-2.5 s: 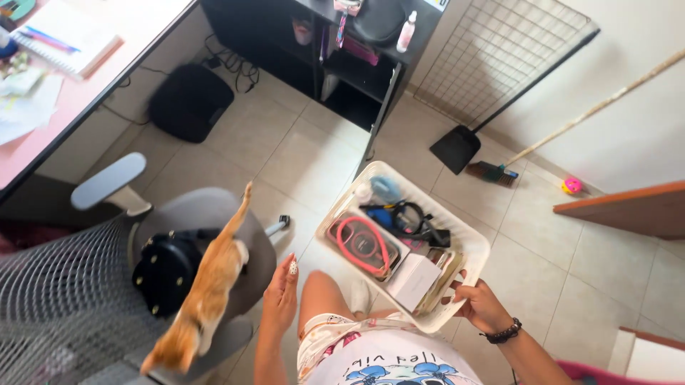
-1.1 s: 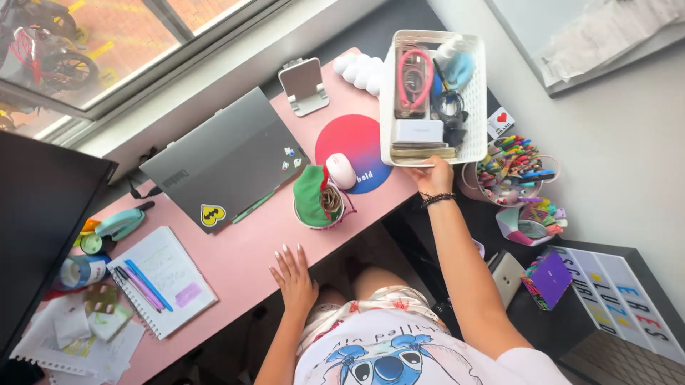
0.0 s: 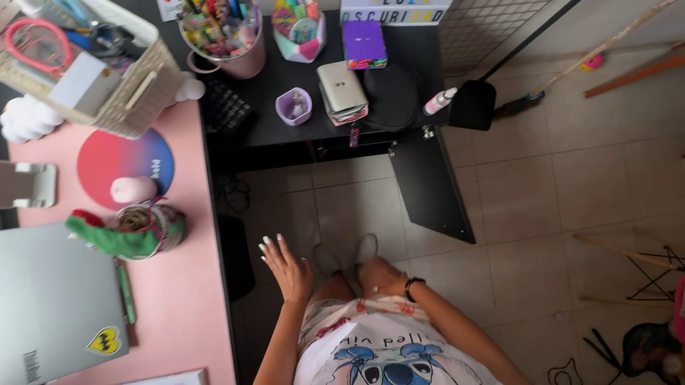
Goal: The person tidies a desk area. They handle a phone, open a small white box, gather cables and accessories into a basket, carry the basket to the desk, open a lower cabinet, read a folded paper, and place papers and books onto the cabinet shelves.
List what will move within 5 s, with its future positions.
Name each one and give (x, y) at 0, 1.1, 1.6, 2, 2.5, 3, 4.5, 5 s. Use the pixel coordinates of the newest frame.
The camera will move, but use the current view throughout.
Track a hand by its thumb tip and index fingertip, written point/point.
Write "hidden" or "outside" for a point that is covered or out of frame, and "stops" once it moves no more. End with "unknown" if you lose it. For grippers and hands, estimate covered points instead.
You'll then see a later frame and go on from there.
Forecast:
thin metal drill bit: hidden hidden hidden hidden (283, 156) (300, 162) stops
rose-gold zip pouch: hidden hidden hidden hidden hidden hidden (377, 184) (403, 102)
pink box of paints, brushes and palette: (365, 121) (365, 121) (365, 121) (365, 121) (365, 121) (365, 121) (364, 155) (368, 153)
left hand: (301, 258)/(279, 236) (327, 155)/(320, 139) (345, 127)/(340, 117) (349, 140)/(346, 135) (276, 151)/(273, 153) (350, 177)/(349, 174) (365, 181)/(360, 170) (362, 182)/(359, 173)
right hand: (376, 294)/(386, 271) (380, 197)/(387, 193) (382, 200)/(386, 194) (380, 201)/(382, 194) (386, 189)/(386, 183) (384, 192)/(387, 186) (400, 199)/(401, 196) (410, 141)/(409, 135)

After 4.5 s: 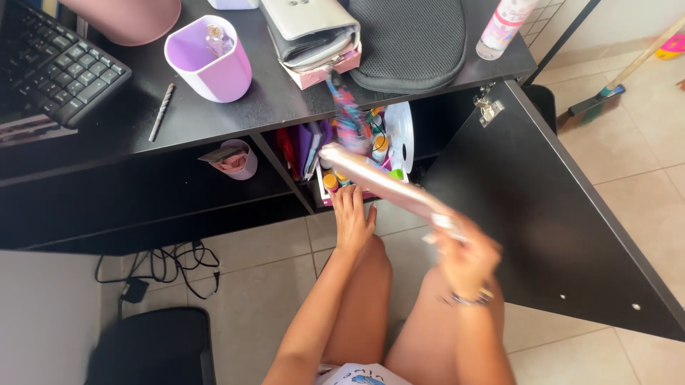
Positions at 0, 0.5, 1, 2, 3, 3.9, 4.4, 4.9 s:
rose-gold zip pouch: (391, 190) (419, 16) (347, 59) stops
pink box of paints, brushes and palette: (364, 158) (372, 156) (376, 156) outside hidden hidden hidden hidden
left hand: (373, 206)/(360, 184) (368, 209)/(360, 194) (361, 183)/(341, 188) (666, 295)/(627, 245) outside unknown
right hand: (447, 219)/(448, 212) (454, 28)/outside (436, 157)/(426, 163) outside/(646, 352) unknown

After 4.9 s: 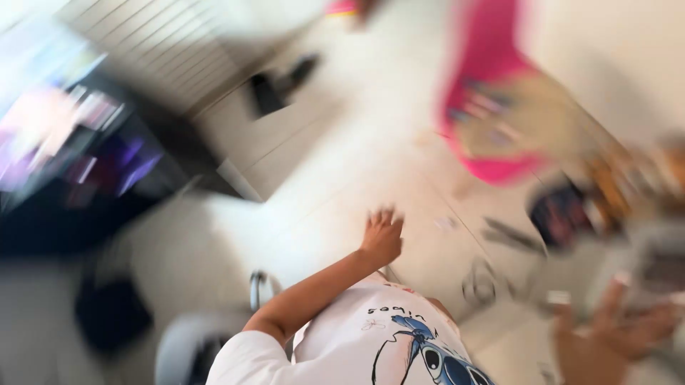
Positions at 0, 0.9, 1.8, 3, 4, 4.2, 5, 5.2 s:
purple plastic folder with white papers: (134, 166) (134, 166) (134, 166) (174, 100) (214, 143) (217, 145) (145, 135) (145, 135)
folded white printed paper: hidden hidden hidden (181, 103) (181, 103) (181, 103) (187, 109) (191, 120)
left hand: (396, 240)/(394, 219) (227, 192)/(217, 192) (119, 148)/(116, 140) (157, 108)/(154, 103) (201, 150)/(204, 146) (200, 159)/(197, 152) (138, 121)/(137, 119) (138, 128)/(132, 124)

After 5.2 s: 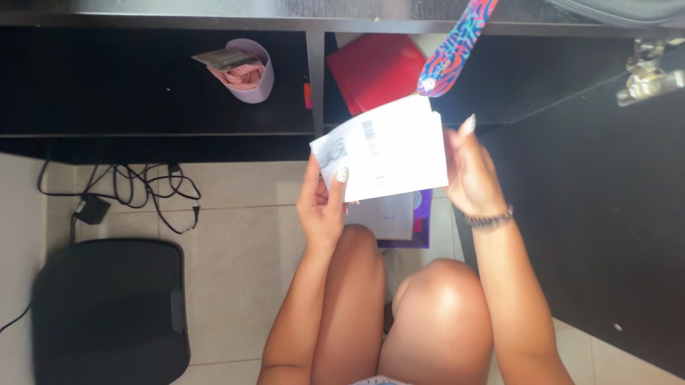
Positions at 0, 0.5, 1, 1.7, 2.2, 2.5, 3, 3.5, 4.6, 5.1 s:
folded white printed paper: (380, 150) (379, 186) (375, 174) (408, 204) (428, 194) (428, 189) (419, 180) (396, 185) (390, 149) (396, 176)
left hand: (342, 175)/(320, 149) (324, 218)/(328, 218) (391, 229)/(384, 199) (415, 215)/(410, 205) (401, 213)/(414, 194) (400, 212)/(413, 196) (394, 205)/(405, 187) (301, 170)/(307, 172) (300, 179)/(304, 178) (424, 306)/(424, 258)
right hand: (455, 130)/(424, 122) (435, 189)/(421, 185) (439, 173)/(433, 177) (423, 188)/(420, 196) (412, 197)/(414, 202) (406, 196)/(408, 200) (407, 193)/(409, 195) (507, 159)/(504, 161) (508, 173)/(514, 152) (476, 179)/(473, 152)

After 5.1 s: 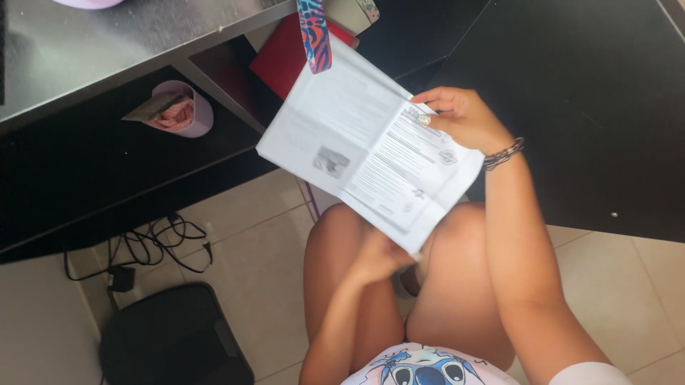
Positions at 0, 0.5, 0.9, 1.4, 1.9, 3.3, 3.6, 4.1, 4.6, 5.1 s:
folded white printed paper: (369, 148) (387, 182) (381, 179) (381, 180) (378, 181) (413, 173) (419, 173) (380, 174) (372, 162) (372, 162)
left hand: (418, 259)/(406, 215) (371, 217)/(366, 209) (366, 214)/(360, 206) (364, 216)/(358, 207) (363, 219)/(356, 208) (404, 241)/(413, 228) (402, 243)/(411, 235) (298, 212)/(306, 191) (328, 213)/(320, 204) (329, 214)/(321, 202)
right hand: (424, 123)/(413, 100) (431, 124)/(409, 84) (428, 118)/(407, 80) (427, 108)/(411, 71) (428, 104)/(417, 66) (440, 69)/(366, 100) (434, 150)/(393, 107) (429, 156)/(393, 119) (427, 126)/(411, 101) (425, 122)/(411, 97)

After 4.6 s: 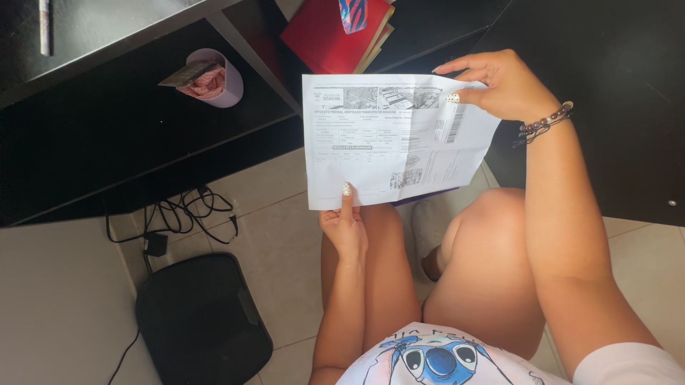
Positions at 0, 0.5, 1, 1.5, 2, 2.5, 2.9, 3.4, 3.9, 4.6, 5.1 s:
folded white printed paper: (394, 139) (393, 138) (391, 143) (387, 143) (388, 142) (387, 142) (388, 140) (388, 142) (377, 174) (462, 158) (658, 219)
left hand: (346, 189)/(339, 180) (347, 190)/(339, 179) (348, 192)/(341, 182) (345, 192)/(337, 181) (346, 192)/(338, 181) (346, 191)/(339, 181) (348, 191)/(340, 180) (348, 192)/(341, 181) (379, 181)/(372, 166) (457, 177)/(455, 170) (451, 178)/(463, 125)
right hand: (455, 101)/(439, 73) (453, 96)/(440, 69) (452, 101)/(438, 73) (447, 99)/(432, 73) (448, 98)/(433, 73) (446, 99)/(433, 75) (448, 99)/(434, 76) (448, 99)/(434, 73) (410, 142)/(396, 126) (463, 142)/(433, 145) outside

